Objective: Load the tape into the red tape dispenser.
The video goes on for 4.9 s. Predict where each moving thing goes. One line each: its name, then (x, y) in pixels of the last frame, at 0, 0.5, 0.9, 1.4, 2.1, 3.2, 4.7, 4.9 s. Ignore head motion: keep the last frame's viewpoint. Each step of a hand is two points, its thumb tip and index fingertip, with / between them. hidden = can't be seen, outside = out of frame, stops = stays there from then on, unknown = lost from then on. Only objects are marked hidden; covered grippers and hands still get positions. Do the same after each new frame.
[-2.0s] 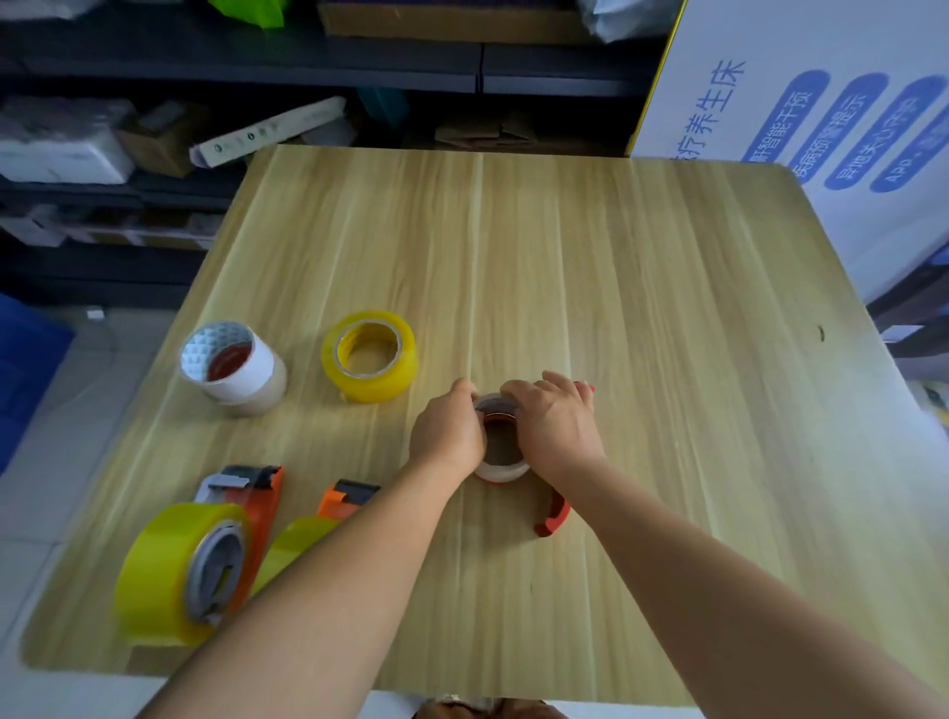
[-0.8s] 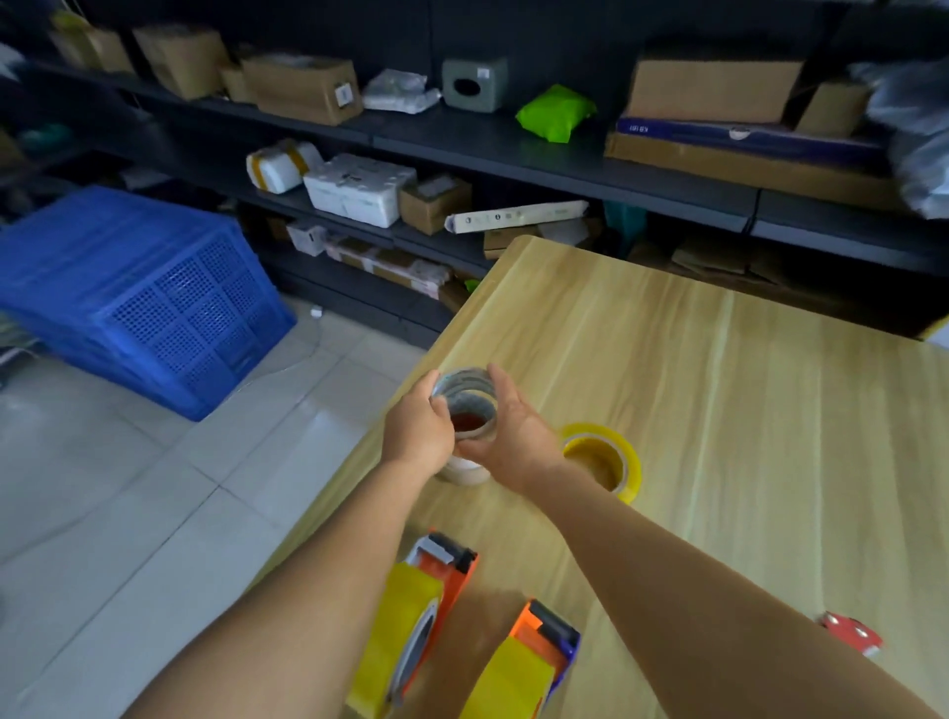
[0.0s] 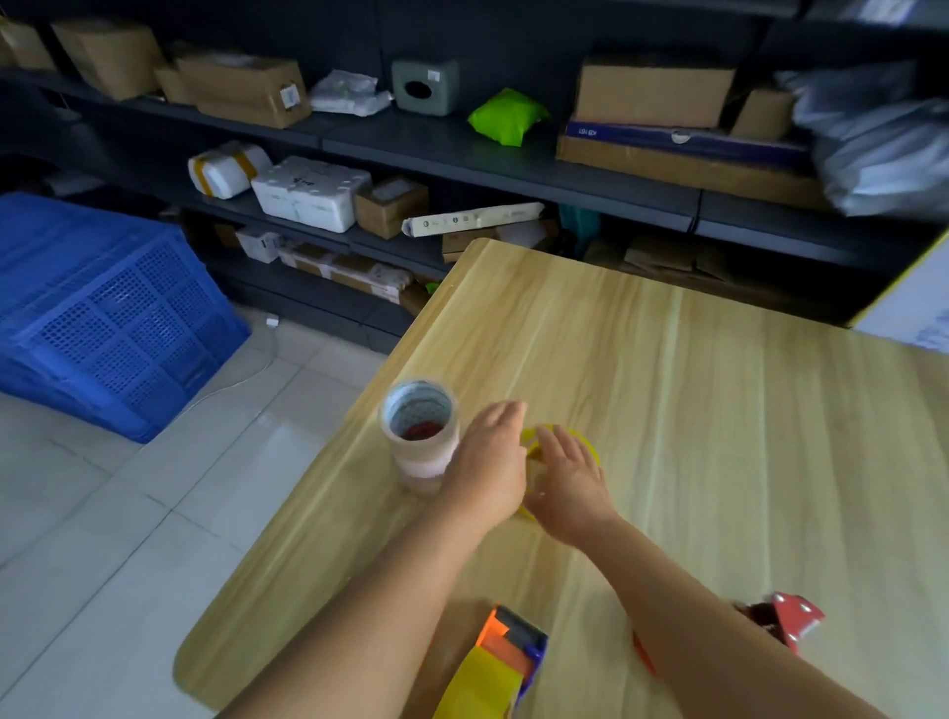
yellow tape roll: (555, 463) (574, 492) (620, 504) (700, 549) (708, 604) (676, 634) (718, 690) (735, 697)
red tape dispenser: (749, 640) (749, 640) (749, 640) (749, 640) (749, 640) (782, 708) (775, 690) (805, 704)
left hand: (515, 439)/(515, 389) (556, 516)/(524, 453) (619, 519)/(582, 457) (670, 503)/(662, 519) (731, 593)/(708, 522) outside/(733, 675) (665, 687)/(647, 681) (653, 675)/(647, 680)
right hand: (523, 491)/(539, 424) (586, 532)/(577, 507) (649, 510)/(642, 501) (725, 534)/(719, 545) (764, 595)/(756, 575) (792, 690)/(776, 603) (709, 676)/(792, 618) (689, 683)/(767, 637)

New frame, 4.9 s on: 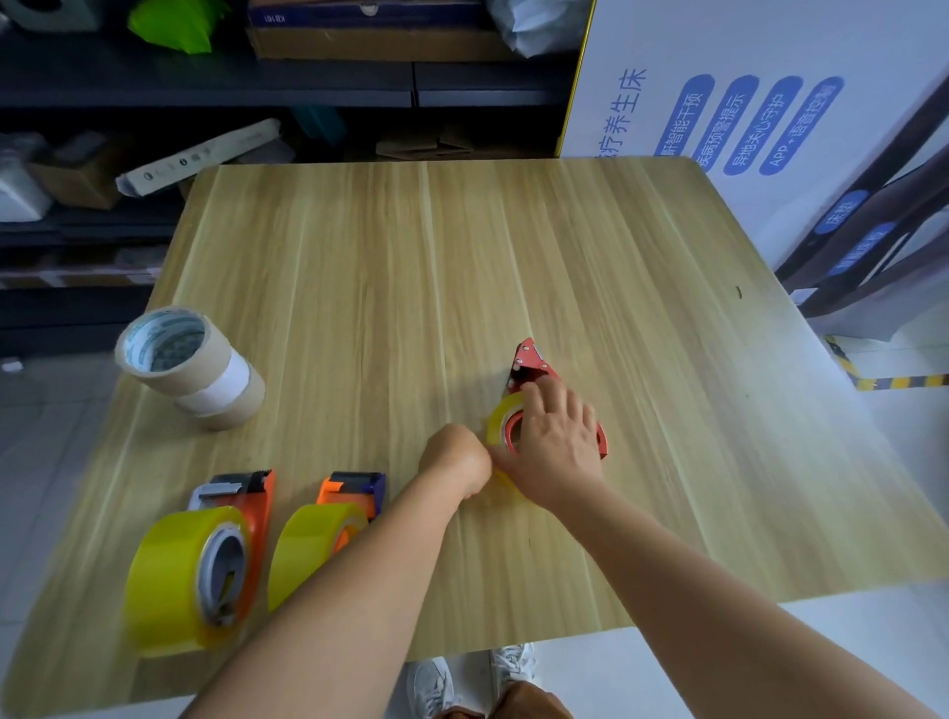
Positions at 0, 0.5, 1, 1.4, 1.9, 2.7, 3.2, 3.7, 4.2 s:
yellow tape roll: (526, 439) (545, 421) (561, 441) (559, 445) (572, 414) (561, 393) (561, 388) (562, 392) (557, 394)
red tape dispenser: (543, 406) (558, 398) (552, 466) (547, 465) (541, 412) (524, 388) (532, 377) (529, 375) (523, 372)
left hand: (468, 456)/(470, 464) (502, 421)/(489, 385) (530, 408)/(530, 421) (515, 396)/(516, 411) (499, 348)/(500, 358) (467, 319)/(466, 335) (483, 301)/(487, 322) (488, 239)/(491, 259) (469, 262)/(483, 272)
right hand: (483, 441)/(527, 386) (541, 438)/(542, 399) (539, 444)/(564, 417) (536, 457)/(554, 404) (550, 429)/(567, 380) (550, 421)/(566, 368) (542, 403)/(557, 347) (543, 404)/(578, 383) (532, 409)/(567, 359)

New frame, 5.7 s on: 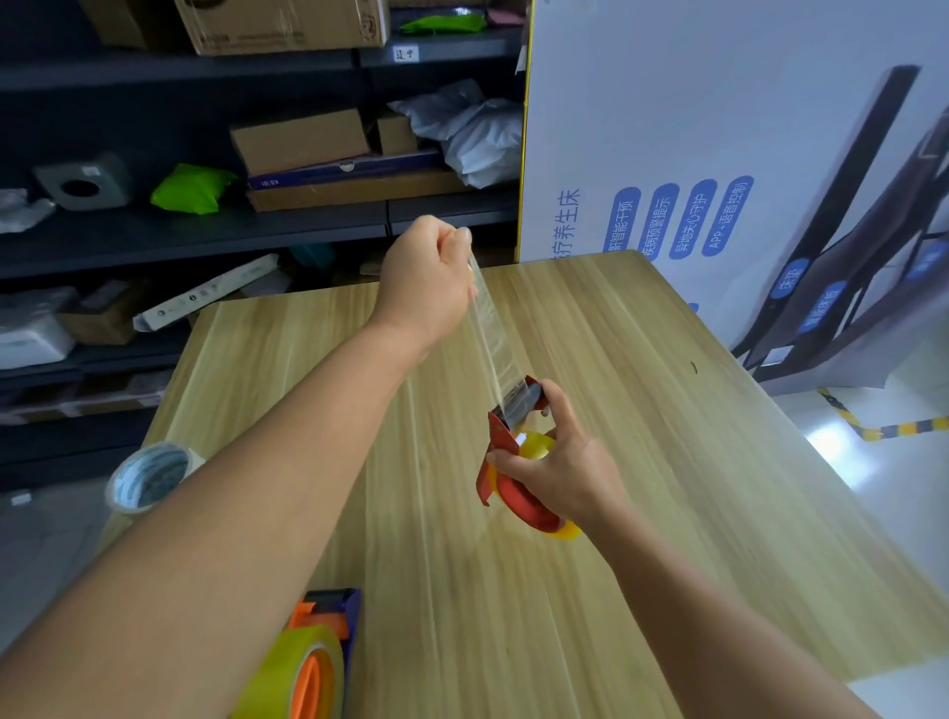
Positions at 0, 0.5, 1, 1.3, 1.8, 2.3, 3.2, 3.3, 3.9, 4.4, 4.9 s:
yellow tape roll: (535, 483) (538, 497) (531, 498) (526, 504) (506, 525) (486, 530) (507, 583) (520, 599) (502, 679) (449, 695) (424, 675)
red tape dispenser: (517, 461) (518, 471) (518, 467) (512, 473) (493, 489) (476, 494) (484, 547) (494, 563) (468, 683) (434, 718) (412, 706)
left hand: (453, 221)/(460, 248) (391, 323)/(402, 341) (401, 397)/(403, 377) (395, 424)/(415, 411) (414, 446)/(431, 434) (434, 473)/(457, 471) (466, 592)/(459, 536) (486, 618)/(475, 556) outside/(501, 700) outside outside
right hand: (485, 450)/(524, 383) (501, 471)/(533, 390) (504, 467)/(532, 381) (495, 465)/(525, 383) (471, 475)/(508, 386) (455, 461)/(497, 393) (461, 481)/(492, 452) (467, 497)/(493, 472) (457, 615)/(474, 611) (407, 642)/(436, 621) (398, 642)/(432, 585)

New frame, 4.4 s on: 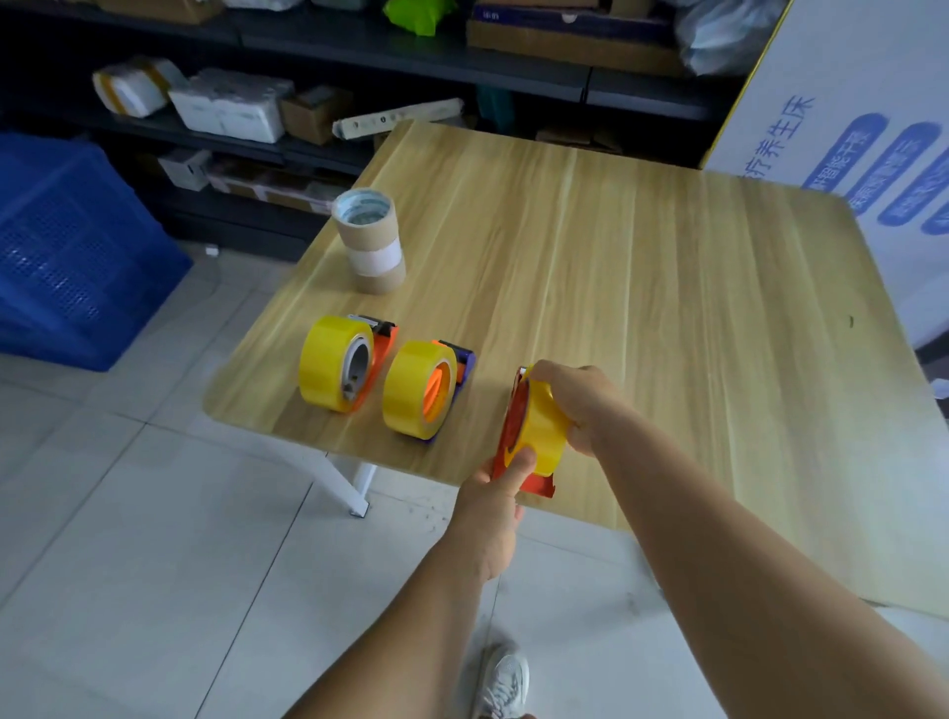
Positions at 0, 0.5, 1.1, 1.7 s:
yellow tape roll: (538, 424) (519, 412) stops
red tape dispenser: (522, 433) (503, 427) stops
left hand: (532, 446)/(525, 445) (503, 426)/(495, 447) (498, 440)/(493, 450) (509, 409)/(507, 395)
right hand: (525, 372)/(541, 382) (513, 376)/(542, 365) (506, 395)/(536, 375) (520, 387)/(544, 367)

